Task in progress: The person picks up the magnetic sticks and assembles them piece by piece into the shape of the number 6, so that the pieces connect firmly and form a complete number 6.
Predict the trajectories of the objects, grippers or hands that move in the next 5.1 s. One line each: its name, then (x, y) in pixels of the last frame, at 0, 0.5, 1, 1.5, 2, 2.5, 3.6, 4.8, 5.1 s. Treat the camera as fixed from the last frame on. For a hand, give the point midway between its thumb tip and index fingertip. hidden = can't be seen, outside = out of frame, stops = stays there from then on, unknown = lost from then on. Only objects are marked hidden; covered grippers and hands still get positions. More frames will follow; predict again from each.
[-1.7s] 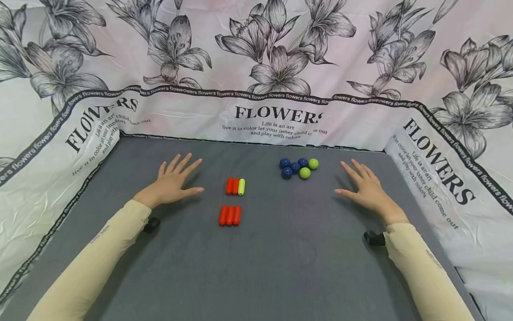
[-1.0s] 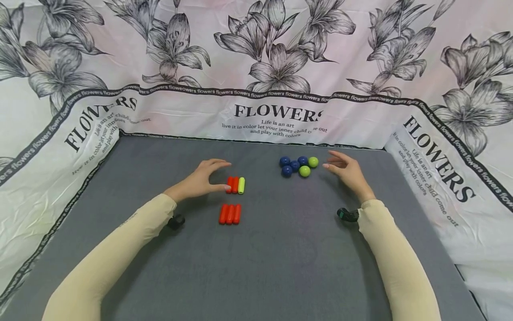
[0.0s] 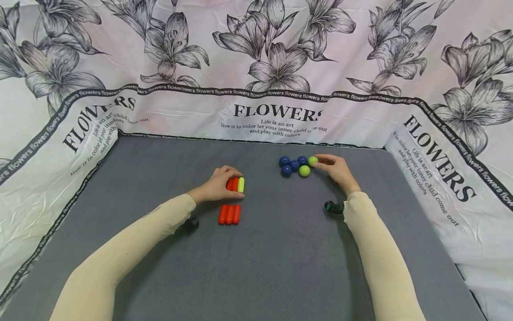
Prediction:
lime green magnetic stick: (241, 185) (241, 185) (241, 185) (248, 179) (254, 178) (267, 184) (289, 191) stops
lime green magnetic ball: (313, 161) (313, 161) (315, 162) (322, 161) (319, 173) (308, 188) (301, 192) stops
left hand: (247, 185) (248, 186) (248, 186) (255, 180) (262, 179) (273, 186) (293, 192) (302, 169) (309, 166)
right hand: (317, 159) (316, 160) (318, 160) (325, 159) (322, 173) (311, 187) (304, 191) stops

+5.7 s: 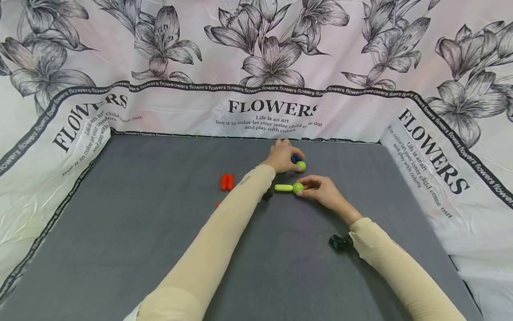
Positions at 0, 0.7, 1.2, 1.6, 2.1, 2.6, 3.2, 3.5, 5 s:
lime green magnetic ball: (301, 166) (301, 167) (306, 163) (303, 162) (279, 177) (262, 185) (266, 187) stops
left hand: (307, 164) (306, 165) (311, 163) (308, 161) (286, 176) (269, 185) (271, 186) (273, 187) (246, 172)

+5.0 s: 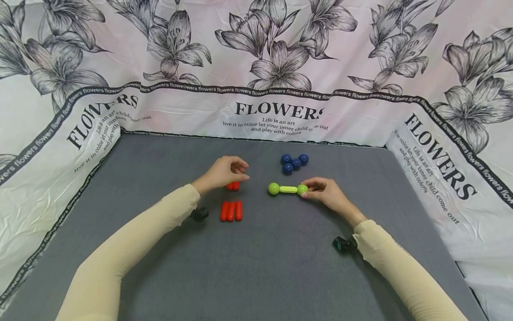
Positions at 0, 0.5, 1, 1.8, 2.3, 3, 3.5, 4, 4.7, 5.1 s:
red magnetic stick: (229, 186) (229, 186) (231, 183) (229, 182) (229, 182) (247, 182) (264, 197) (271, 202) stops
left hand: (252, 173) (235, 175) (235, 180) (234, 181) (234, 181) (251, 180) (269, 194) (275, 200) stops

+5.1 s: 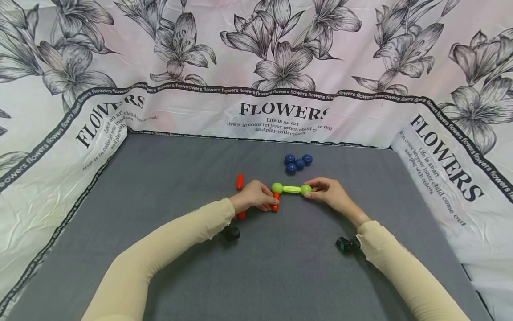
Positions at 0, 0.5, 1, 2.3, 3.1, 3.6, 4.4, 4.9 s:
dark blue magnetic ball: (307, 160) (307, 160) (307, 160) (307, 159) (307, 159) (311, 159) (289, 201) (279, 218)
right hand: (308, 190) (309, 190) (308, 189) (310, 156) (311, 157) (315, 157) (293, 198) (283, 216)

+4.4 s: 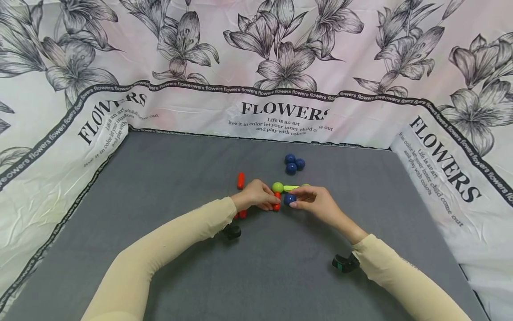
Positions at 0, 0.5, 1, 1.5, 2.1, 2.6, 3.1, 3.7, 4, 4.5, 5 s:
dark blue magnetic ball: (290, 200) (280, 217) (278, 217) stops
left hand: (282, 202) (283, 202) (282, 202) (283, 202) (283, 202) (283, 202) (277, 195) (246, 175) (246, 177) stops
right hand: (294, 198) (284, 215) stops

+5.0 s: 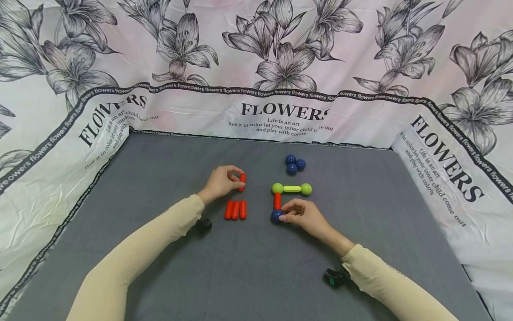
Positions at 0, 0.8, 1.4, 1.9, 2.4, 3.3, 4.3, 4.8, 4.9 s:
red magnetic stick: (242, 183) (260, 195) (270, 228) (273, 232) stops
left hand: (248, 179) (266, 192) (275, 224) (278, 229) stops
right hand: (285, 214) (284, 214) (284, 214) (284, 214) (284, 214) (284, 214) (289, 204) (304, 164) (306, 160)

